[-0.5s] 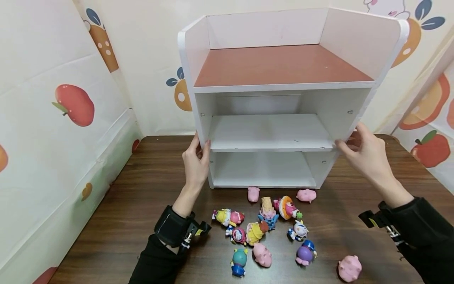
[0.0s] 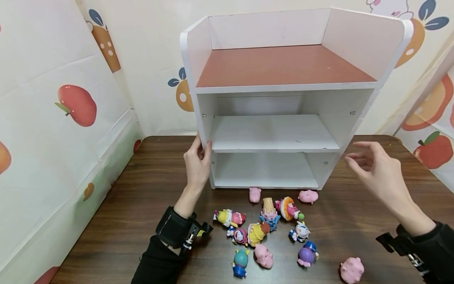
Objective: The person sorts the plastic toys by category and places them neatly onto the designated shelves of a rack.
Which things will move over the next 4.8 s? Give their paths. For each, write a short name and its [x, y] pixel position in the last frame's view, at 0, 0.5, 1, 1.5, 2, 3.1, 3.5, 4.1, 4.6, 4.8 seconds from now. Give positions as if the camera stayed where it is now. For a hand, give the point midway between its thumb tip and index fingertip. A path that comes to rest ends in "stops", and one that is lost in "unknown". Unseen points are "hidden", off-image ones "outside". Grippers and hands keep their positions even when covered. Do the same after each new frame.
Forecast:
right hand: [353, 154] [331, 182] [320, 192] [315, 196] [314, 199] [312, 205] [313, 212] [310, 206] [309, 206] [311, 202]

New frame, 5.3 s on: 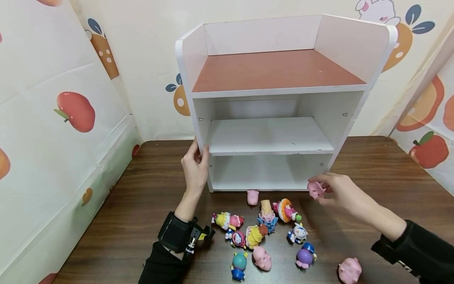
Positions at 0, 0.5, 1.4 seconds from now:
pink toy pig: [316, 190] [329, 167] [351, 93]
right hand: [315, 191] [329, 170] [350, 99]

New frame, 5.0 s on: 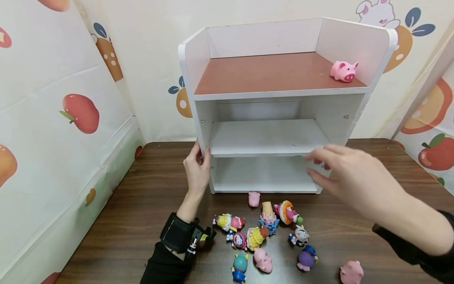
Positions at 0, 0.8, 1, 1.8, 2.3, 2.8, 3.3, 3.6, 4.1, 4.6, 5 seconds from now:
pink toy pig: [351, 273] [351, 273] [351, 273] [351, 273] [349, 272] [333, 239] [331, 232] [336, 230] [338, 239] [326, 232] [318, 226]
right hand: [305, 168] [328, 252] [329, 264] outside [345, 280] [330, 244] [327, 234] [341, 234] [343, 238] [332, 231] [322, 231]

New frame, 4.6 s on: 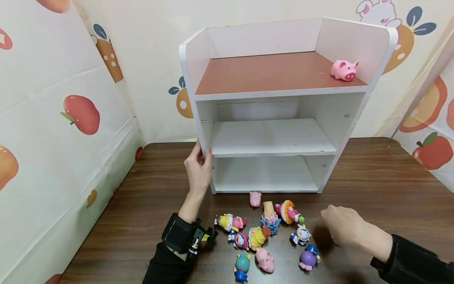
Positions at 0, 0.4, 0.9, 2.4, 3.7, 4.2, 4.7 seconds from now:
pink toy pig: [329, 230] [320, 225] [321, 227] [321, 228] [326, 212] [333, 178] hidden
right hand: [333, 229] [324, 230] [318, 228] [319, 229] [325, 216] [333, 182] unknown

